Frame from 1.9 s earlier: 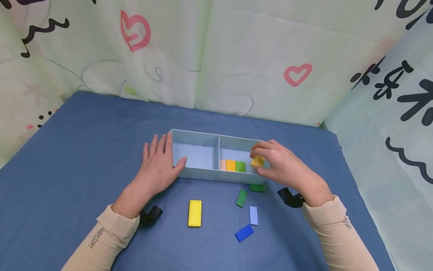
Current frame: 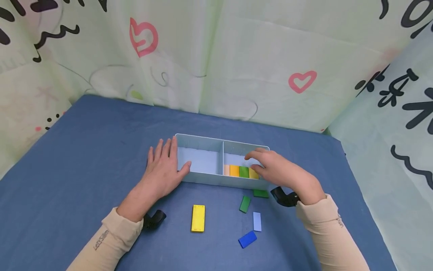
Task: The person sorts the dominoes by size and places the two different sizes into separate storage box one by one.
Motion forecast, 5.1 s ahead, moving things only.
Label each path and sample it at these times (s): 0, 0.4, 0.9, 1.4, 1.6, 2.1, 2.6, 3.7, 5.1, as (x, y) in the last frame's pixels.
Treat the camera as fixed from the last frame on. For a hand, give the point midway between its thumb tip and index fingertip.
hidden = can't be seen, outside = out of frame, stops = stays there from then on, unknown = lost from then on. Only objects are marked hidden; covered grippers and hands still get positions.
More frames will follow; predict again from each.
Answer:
large bright yellow domino: (198, 218) (198, 218) (198, 218) (198, 218) (198, 218) (199, 217) (203, 214) (207, 209) (237, 173)
right hand: (254, 164) (249, 175) (238, 190) (223, 202) (216, 206) (201, 220) (206, 218) (209, 211) (237, 176)

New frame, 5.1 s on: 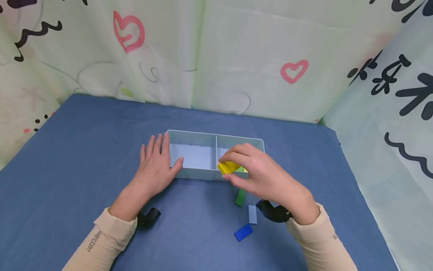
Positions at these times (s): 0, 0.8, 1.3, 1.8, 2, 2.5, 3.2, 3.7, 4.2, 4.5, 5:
large bright yellow domino: (229, 167) (233, 150) (227, 151) (225, 154) stops
right hand: (229, 171) (231, 151) (227, 151) (225, 157) (226, 157) (236, 155) (257, 173) (276, 167) (274, 170) (266, 179) (264, 179)

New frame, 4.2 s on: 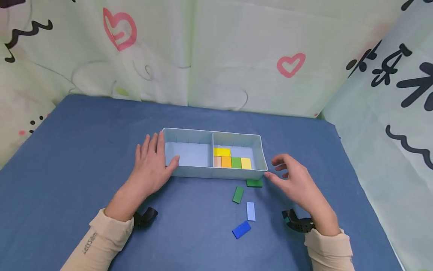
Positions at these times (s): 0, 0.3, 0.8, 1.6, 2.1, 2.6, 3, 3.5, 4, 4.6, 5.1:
small dark green domino: (254, 183) (252, 183) (259, 182) (268, 181) (275, 178) (278, 173) (281, 163) (251, 150) (217, 151) (198, 153) (197, 158)
right hand: (272, 167) (264, 176) (262, 177) (268, 182) (273, 180) (276, 174) (278, 164) (252, 152) (219, 154) (201, 154) (203, 163)

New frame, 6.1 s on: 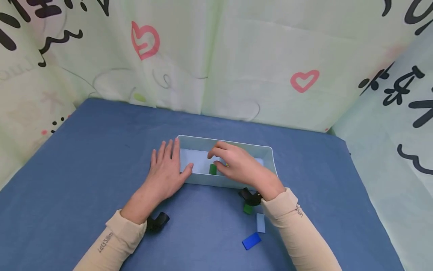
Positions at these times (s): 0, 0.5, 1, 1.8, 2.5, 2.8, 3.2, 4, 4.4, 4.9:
small dark green domino: (248, 209) (248, 209) (248, 209) (249, 204) (248, 205) (246, 206) (246, 204) (244, 202) (242, 196) (233, 175)
right hand: (218, 160) (231, 169) (244, 187) (249, 200) (249, 206) (247, 206) (248, 205) (245, 205) (244, 199) (235, 178)

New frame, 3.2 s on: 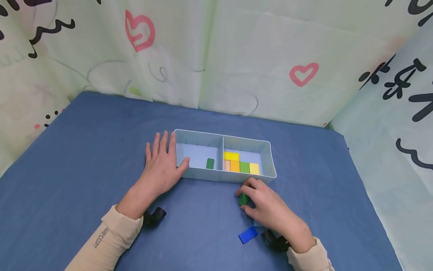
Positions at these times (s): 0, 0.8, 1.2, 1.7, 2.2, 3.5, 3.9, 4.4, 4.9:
small dark green domino: (243, 199) (241, 197) (239, 191) (230, 170) (214, 155) (199, 159) stops
right hand: (245, 200) (242, 200) (241, 194) (232, 173) (217, 160) (202, 164) (201, 161) (219, 164) (242, 181)

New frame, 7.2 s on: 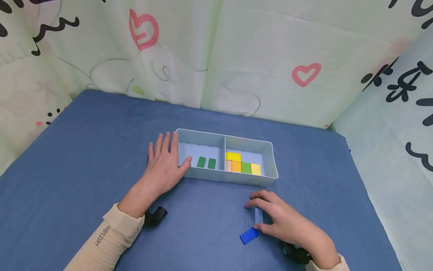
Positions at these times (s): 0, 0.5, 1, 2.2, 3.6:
small light blue domino: (258, 216) (258, 215) (261, 206) (255, 204) (227, 168)
right hand: (255, 215) (256, 214) (259, 207) (254, 204) (229, 170)

